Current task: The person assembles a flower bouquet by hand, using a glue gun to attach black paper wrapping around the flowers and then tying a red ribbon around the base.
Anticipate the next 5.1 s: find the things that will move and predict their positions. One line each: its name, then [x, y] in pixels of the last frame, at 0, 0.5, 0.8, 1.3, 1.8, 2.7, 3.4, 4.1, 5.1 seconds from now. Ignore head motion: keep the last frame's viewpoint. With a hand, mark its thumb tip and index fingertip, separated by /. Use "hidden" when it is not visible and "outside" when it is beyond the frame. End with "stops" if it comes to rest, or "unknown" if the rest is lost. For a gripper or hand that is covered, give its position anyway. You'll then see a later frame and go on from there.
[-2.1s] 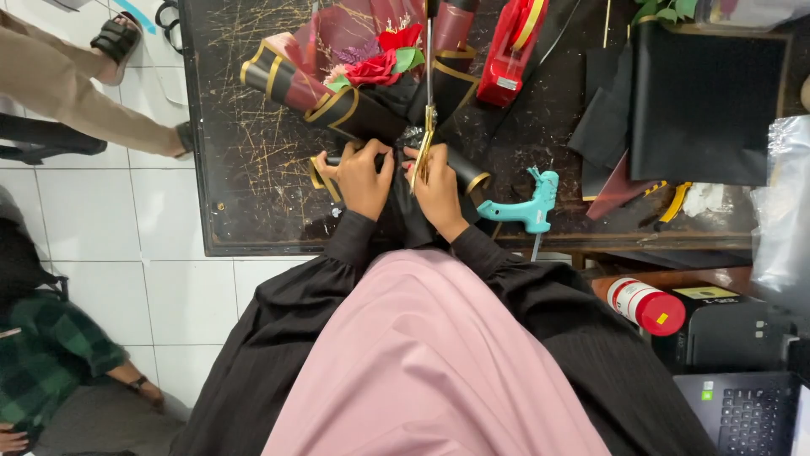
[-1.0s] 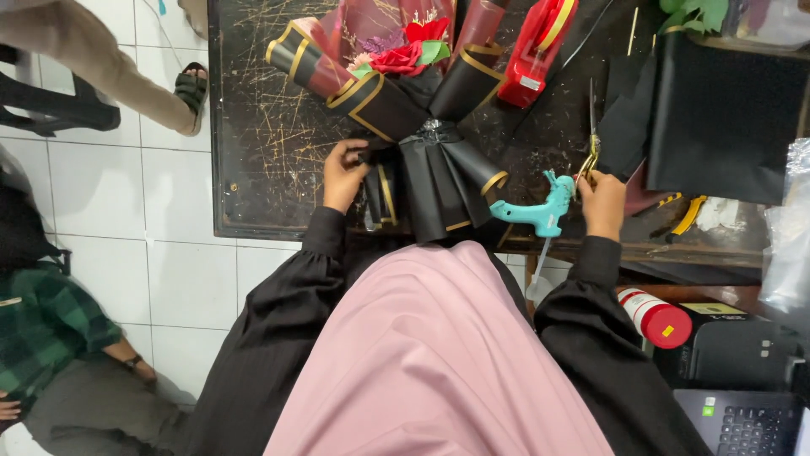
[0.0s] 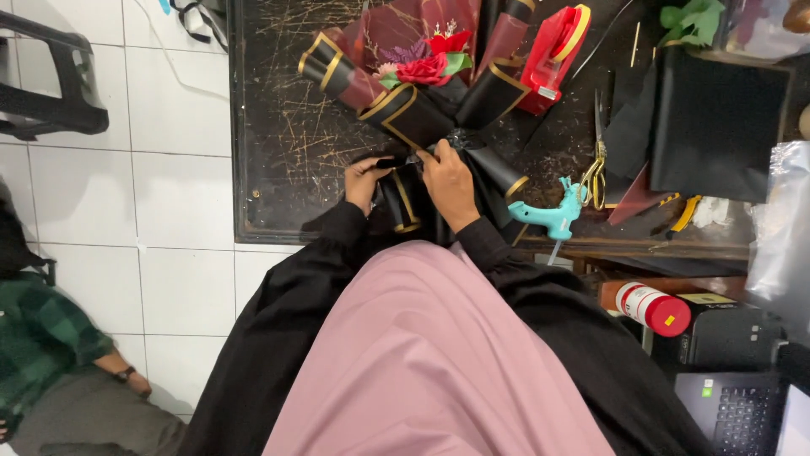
folded black paper with gold trim: [399, 195] [371, 196] [381, 201] [389, 206] [390, 197] [410, 205] [440, 196] [454, 191] [442, 179]
left hand: [393, 166]/[391, 157] [364, 166]/[365, 147] [384, 167]/[385, 156] [372, 156]/[398, 157] [397, 165]/[404, 150] [406, 173]/[404, 140] [437, 168]/[433, 141] [445, 156]/[450, 136] [417, 152]/[409, 147]
right hand: [429, 164]/[422, 156] [401, 172]/[401, 141] [393, 174]/[393, 153] [412, 173]/[404, 172] [414, 175]/[406, 159] [428, 177]/[439, 131] [459, 170]/[489, 134] [466, 167]/[484, 132] [451, 144]/[465, 122]

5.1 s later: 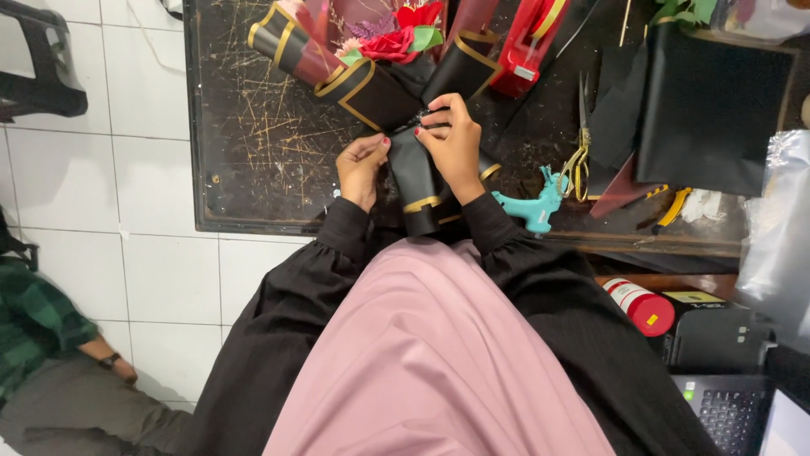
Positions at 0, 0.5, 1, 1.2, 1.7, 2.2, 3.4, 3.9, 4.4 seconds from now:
folded black paper with gold trim: [413, 168] [398, 176] [415, 185] [417, 187] [417, 183] [405, 171] [401, 166] [398, 168] [396, 171]
left hand: [389, 139]/[382, 135] [380, 141]/[378, 129] [406, 151]/[392, 122] [409, 153]/[395, 123] [408, 156]/[402, 128] [394, 138]/[378, 130] [386, 134]/[375, 134] [406, 143]/[385, 149] [404, 141]/[368, 136]
right hand: [420, 131]/[434, 107] [417, 138]/[428, 111] [426, 145]/[437, 117] [421, 151]/[441, 116] [423, 155]/[437, 130] [418, 138]/[430, 112] [419, 138]/[422, 120] [419, 142]/[418, 117] [422, 149]/[421, 121]

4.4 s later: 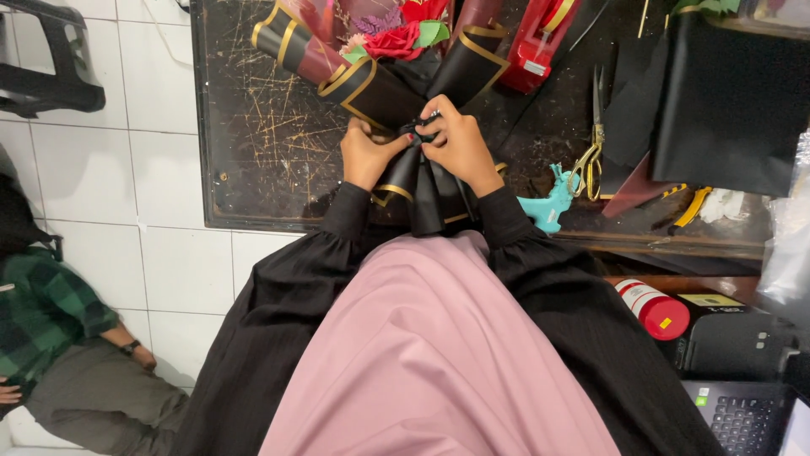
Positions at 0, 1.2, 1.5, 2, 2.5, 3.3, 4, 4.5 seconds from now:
gold-handled scissors: [596, 134] [596, 134] [596, 134] [588, 136] [620, 136] [583, 287] [561, 270] [557, 268]
folded black paper with gold trim: [400, 170] [482, 176] [530, 178] [558, 199] [550, 218] [559, 259] [537, 255] [540, 258]
left hand: [409, 139]/[372, 134] [475, 186]/[462, 133] [522, 203]/[533, 189] [545, 211]/[569, 200] [534, 229]/[563, 215] [543, 274]/[581, 249] [526, 274]/[565, 244] [535, 282]/[572, 246]
right hand: [426, 147]/[426, 119] [510, 176]/[519, 183] [584, 184]/[602, 173] [572, 167]/[589, 157] [597, 177]/[625, 149] [649, 386]/[574, 285] [578, 327]/[563, 274] [573, 323]/[561, 283]

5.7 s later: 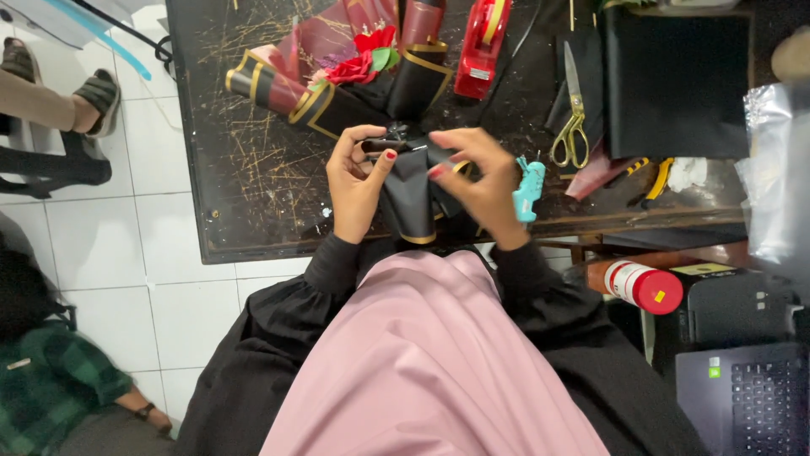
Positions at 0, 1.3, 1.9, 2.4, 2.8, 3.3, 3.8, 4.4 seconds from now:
folded black paper with gold trim: [409, 190] [388, 185] [386, 186] [384, 184] stops
left hand: [390, 147]/[379, 129] [370, 159]/[370, 162] [371, 159]/[369, 165] [368, 155]/[369, 164] [382, 148]/[367, 162] [379, 149]/[365, 167] stops
right hand: [428, 169]/[432, 137] [384, 145]/[387, 143] [390, 148]/[391, 146] [391, 149]/[392, 148] [397, 145]/[398, 148] [424, 126]/[409, 120] [387, 149]/[388, 148] [387, 149]/[392, 151]

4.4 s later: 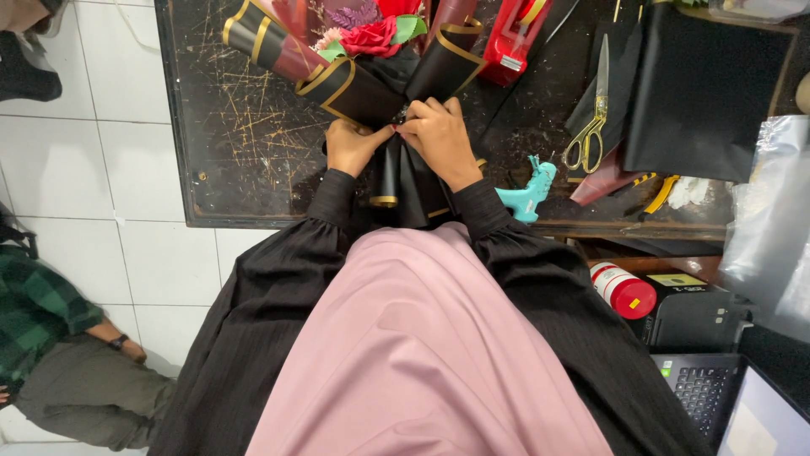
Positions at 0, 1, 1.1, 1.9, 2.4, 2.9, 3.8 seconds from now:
right hand: [399, 131]/[404, 135] [521, 64]/[523, 54] [521, 59]/[521, 53] [510, 80]/[510, 81] [441, 120]/[440, 118] [403, 113]/[415, 118] [424, 102]/[424, 104]

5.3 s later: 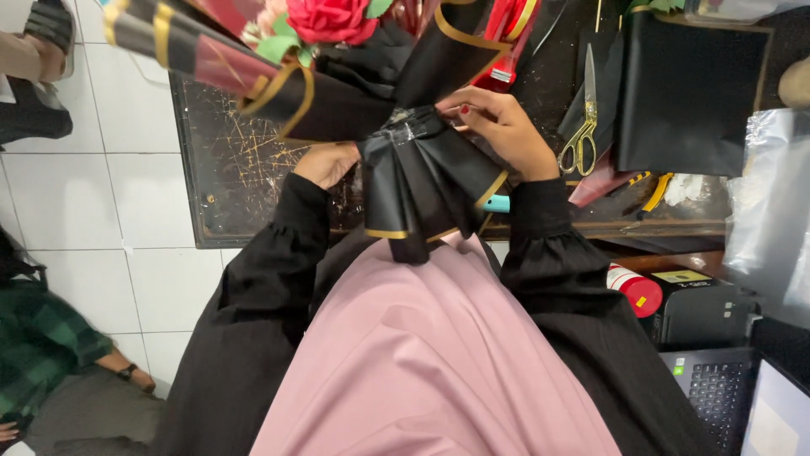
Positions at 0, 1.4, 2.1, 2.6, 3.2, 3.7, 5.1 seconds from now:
wrapped flower bouquet: [364, 73] [285, 67] [267, 67] [292, 60] [289, 44] [287, 49] [303, 68]
folded black paper with gold trim: [383, 190] [364, 172] [363, 167] [360, 173] [374, 143] [400, 114] [448, 116]
left hand: [362, 153]/[364, 143] [328, 129]/[313, 122] [313, 132]/[316, 116] [315, 139]/[310, 127] [320, 123]/[312, 113] [347, 98]/[323, 94] [376, 132]/[352, 124]
right hand: [457, 109]/[439, 106] [387, 202]/[385, 208] [470, 178]/[453, 171] [507, 66]/[512, 68] [495, 91]/[501, 93] [490, 96]/[490, 81] [385, 124]/[383, 119]

